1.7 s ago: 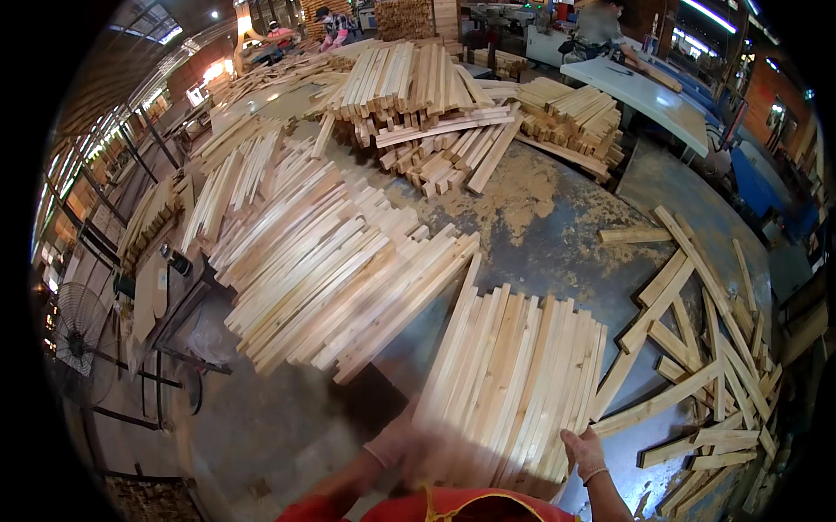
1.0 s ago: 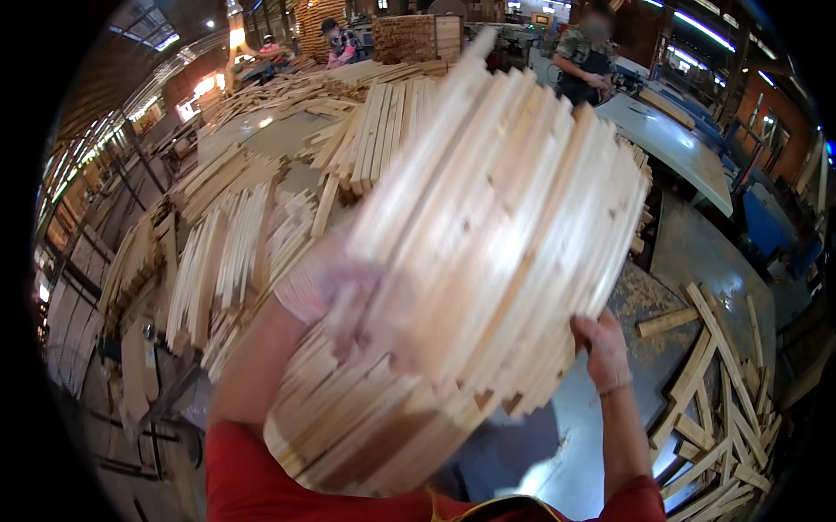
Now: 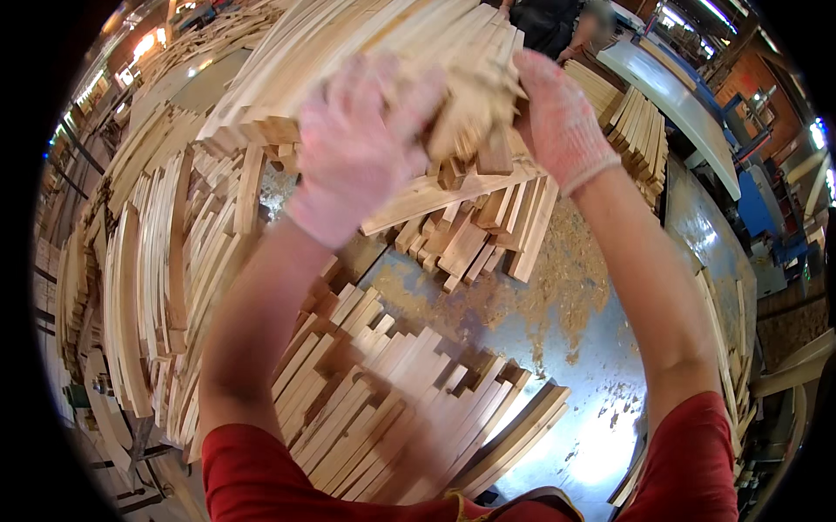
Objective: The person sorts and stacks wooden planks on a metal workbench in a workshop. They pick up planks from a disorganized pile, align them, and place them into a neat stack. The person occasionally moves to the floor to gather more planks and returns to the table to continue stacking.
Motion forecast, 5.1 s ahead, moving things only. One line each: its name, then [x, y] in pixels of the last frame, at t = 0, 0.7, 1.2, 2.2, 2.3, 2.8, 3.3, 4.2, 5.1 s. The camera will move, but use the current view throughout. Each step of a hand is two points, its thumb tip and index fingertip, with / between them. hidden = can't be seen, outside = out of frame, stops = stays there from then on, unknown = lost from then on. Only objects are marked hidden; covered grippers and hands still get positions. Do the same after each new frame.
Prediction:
bundle of pale wooden planks: [366, 72] [376, 37] [425, 28] [425, 28] [425, 28] [425, 28] [425, 28] [425, 28] hidden
brownish wooden plank: hidden [458, 111] [504, 297] [737, 283] stops
pale wooden plank: hidden hidden hidden [661, 436] [659, 430] [625, 457] [463, 451] hidden hidden
pale wooden plank: hidden hidden hidden hidden [651, 517] [651, 517] [651, 517] [622, 521] [484, 500]
pale wooden plank: hidden hidden hidden hidden hidden [706, 496] [706, 496] [706, 496] [703, 471]
left hand: [417, 125]/[416, 52] [453, 139]/[457, 151] [544, 441]/[548, 441] [525, 512]/[532, 481] [501, 492]/[508, 463] [451, 462]/[447, 435] [436, 497]/[447, 471] outside/[540, 499] [544, 508]/[547, 480]
right hand: [514, 65]/[502, 57] [486, 35]/[470, 28] [566, 121]/[548, 106] [723, 389]/[729, 375] [669, 419]/[683, 401] [615, 462]/[614, 456] [556, 495]/[560, 478] outside/[596, 511] [668, 443]/[680, 438]

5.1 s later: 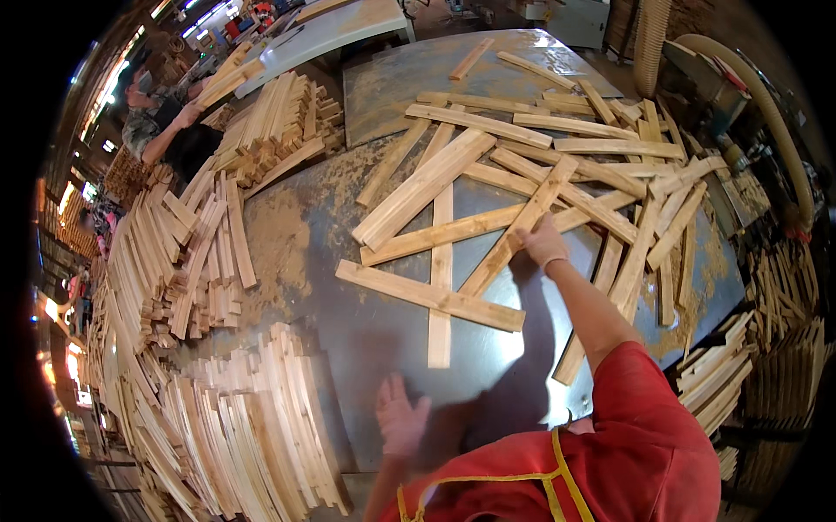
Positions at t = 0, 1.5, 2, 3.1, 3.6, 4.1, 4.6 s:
knotty wooden plank: [428, 295] [428, 295] [336, 411] [362, 381] [348, 380] [314, 398] [378, 340]
pale wooden plank: [520, 228] [318, 394] hidden hidden hidden hidden hidden
pale wooden plank: hidden hidden [388, 369] [315, 432] hidden hidden hidden
pale wooden plank: hidden hidden hidden [433, 281] [440, 302] [354, 270] [354, 270]
left hand: [425, 402]/[393, 378] [367, 431]/[355, 428] [331, 439]/[329, 423] [345, 393]/[361, 392] [349, 417]/[345, 403] [329, 447]/[310, 429] [377, 421]/[376, 405]
right hand: [515, 238]/[539, 217] [463, 323]/[462, 297] [403, 389]/[392, 354] [436, 296]/[415, 262] [433, 314]/[443, 307] [330, 415]/[329, 417] [355, 365]/[345, 357]

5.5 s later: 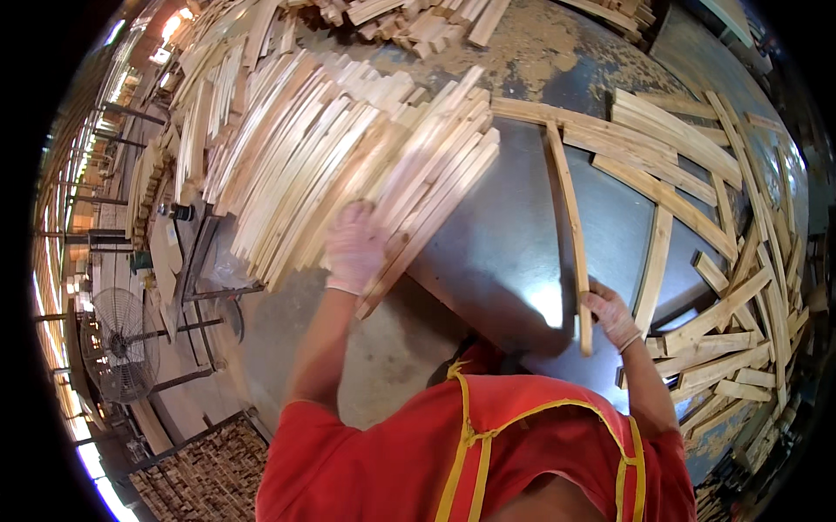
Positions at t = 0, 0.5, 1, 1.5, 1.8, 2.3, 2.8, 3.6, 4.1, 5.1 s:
pale wooden plank: [653, 268] [653, 268] [653, 268] [653, 268] [653, 268] [653, 268] [653, 268] [556, 239] [486, 214] hidden
yellowish wooden plank: [666, 202] [666, 202] [666, 202] [695, 203] [690, 209] [532, 250] hidden hidden hidden hidden
pale wooden plank: [581, 124] [581, 124] [581, 124] [581, 124] [581, 124] [581, 124] [581, 124] [581, 124] [554, 187] [510, 217]
pale wooden plank: [573, 235] [490, 222] [452, 203] hidden hidden hidden hidden hidden hidden hidden
pale wooden plank: [640, 159] [640, 159] [640, 159] [669, 169] [659, 186] [503, 266] hidden hidden hidden hidden
pale wooden plank: hidden [735, 287] [735, 287] [715, 290] [671, 294] [522, 256] [484, 211] hidden hidden hidden
pale wooden plank: hidden hidden hidden [787, 295] [787, 295] [787, 295] [700, 207] [616, 269] [516, 224] hidden
left hand: [384, 230]/[374, 203] [467, 261]/[451, 232] [445, 240]/[444, 201] [584, 192]/[591, 143] [574, 220]/[577, 187] [453, 334]/[452, 292] [477, 282]/[480, 243] [498, 337]/[504, 299] [467, 278]/[465, 241] [425, 271]/[431, 251]
right hand: [582, 295]/[575, 281] [452, 304]/[459, 290] [680, 213]/[695, 210] [703, 293]/[709, 281] [653, 300]/[658, 284] [489, 289]/[510, 278] [695, 249]/[718, 233] [553, 331]/[577, 294] [480, 293]/[485, 279] [508, 289]/[505, 253]

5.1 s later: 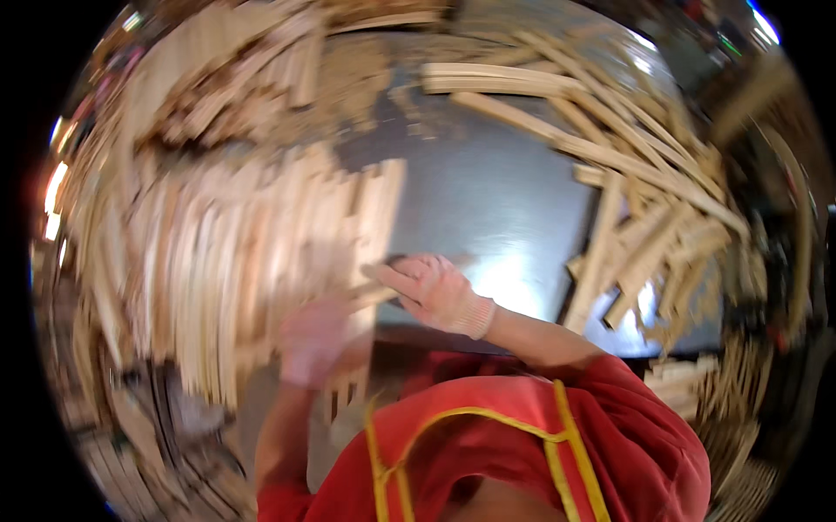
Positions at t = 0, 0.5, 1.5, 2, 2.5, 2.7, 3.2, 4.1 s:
pale wooden plank: [392, 284] [536, 266] [424, 263] [376, 251] hidden hidden hidden hidden
pale wooden plank: hidden hidden [546, 239] [388, 269] hidden hidden hidden hidden
brownish wooden plank: hidden [632, 169] [632, 169] [632, 169] [594, 184] [590, 148] [615, 32] [615, 32]
pale wooden plank: hidden [631, 183] [631, 183] [631, 183] [631, 183] [631, 183] [632, 195] [403, 267]
left hand: [341, 319]/[339, 300] [316, 309]/[293, 275] [435, 279]/[408, 256] [395, 322]/[384, 292] [444, 292]/[429, 263] [438, 296]/[423, 268] [442, 295]/[428, 268] [402, 318]/[389, 282]
right hand: [414, 295]/[392, 266] [525, 288]/[544, 274] [547, 227]/[539, 233] [566, 213]/[569, 214] [522, 267]/[517, 266] [536, 251]/[530, 251] [625, 221]/[620, 191] [636, 253]/[647, 248]

